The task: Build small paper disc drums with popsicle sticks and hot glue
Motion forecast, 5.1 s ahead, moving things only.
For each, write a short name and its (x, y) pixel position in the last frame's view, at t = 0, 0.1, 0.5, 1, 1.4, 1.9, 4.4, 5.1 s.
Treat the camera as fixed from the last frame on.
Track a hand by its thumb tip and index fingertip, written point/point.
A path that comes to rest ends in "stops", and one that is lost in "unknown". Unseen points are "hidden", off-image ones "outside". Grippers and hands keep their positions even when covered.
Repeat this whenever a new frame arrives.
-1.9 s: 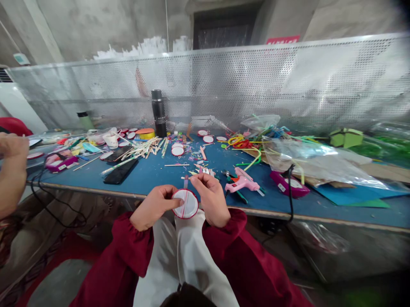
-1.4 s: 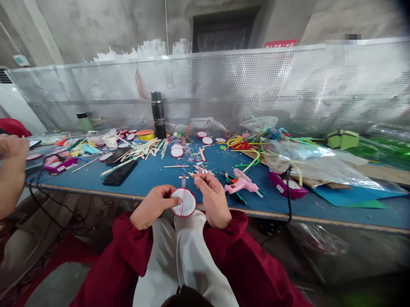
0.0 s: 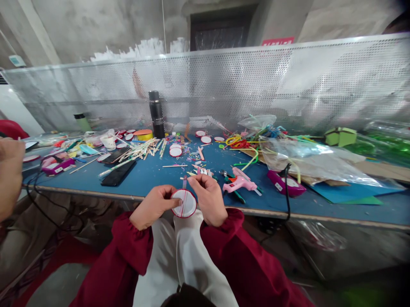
red-rimmed white paper disc with stick: (184, 204) (184, 204) (184, 203) (181, 190) (186, 188) (193, 171) hidden (204, 139)
left hand: (184, 201)/(177, 201) (184, 201)/(177, 200) (185, 200)/(177, 200) (184, 189)/(178, 188) (188, 186)/(183, 185) (196, 170)/(191, 169) (174, 152)/(174, 151) (170, 151)/(171, 151)
right hand: (189, 177)/(189, 181) (190, 177)/(189, 181) (193, 175)/(191, 181) (190, 182)/(188, 187) (187, 185)/(188, 190) (194, 169)/(197, 175) unknown

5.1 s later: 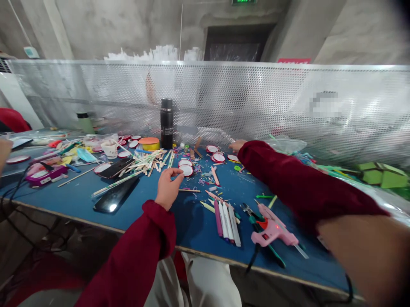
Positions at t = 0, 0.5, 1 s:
left hand: (182, 174)/(182, 172) (173, 169)/(174, 165) (170, 166)/(172, 165)

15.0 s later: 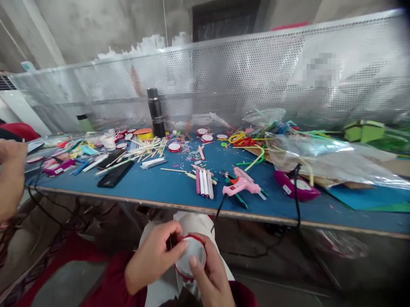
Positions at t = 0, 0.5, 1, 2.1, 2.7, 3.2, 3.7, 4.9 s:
red-rimmed white paper disc: (190, 258) (186, 264) (171, 241) (168, 151) (168, 156) (167, 156) (171, 157) (147, 169)
left hand: (185, 242)/(178, 244) (173, 164)/(173, 164) (169, 149)/(170, 147) (165, 155)/(164, 156) (163, 156)/(162, 158) (162, 157)/(162, 159) (164, 163)/(162, 163) (149, 149)/(156, 160)
right hand: (191, 253)/(187, 242) (186, 259)/(185, 258) (173, 233)/(172, 222) (164, 155)/(164, 151) (165, 158)/(164, 160) (165, 159)/(164, 161) (170, 157)/(169, 160) (153, 175)/(154, 176)

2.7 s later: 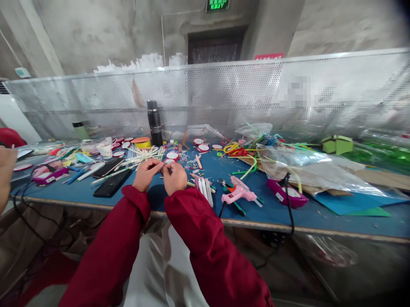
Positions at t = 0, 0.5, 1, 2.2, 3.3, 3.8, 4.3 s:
red-rimmed white paper disc: (169, 165) (169, 164) (173, 165) (152, 176) (156, 177) (159, 175) (156, 179)
left hand: (164, 164)/(163, 166) (163, 165)/(162, 167) (165, 171)/(163, 172) (151, 157)/(157, 168) (161, 170)/(159, 172) (159, 163)/(156, 166) (160, 166)/(156, 169)
right hand: (166, 167)/(164, 169) (165, 167)/(164, 169) (171, 165)/(170, 168) (154, 183)/(155, 184) (163, 171)/(161, 173) (166, 171)/(165, 173) (162, 174)/(162, 175)

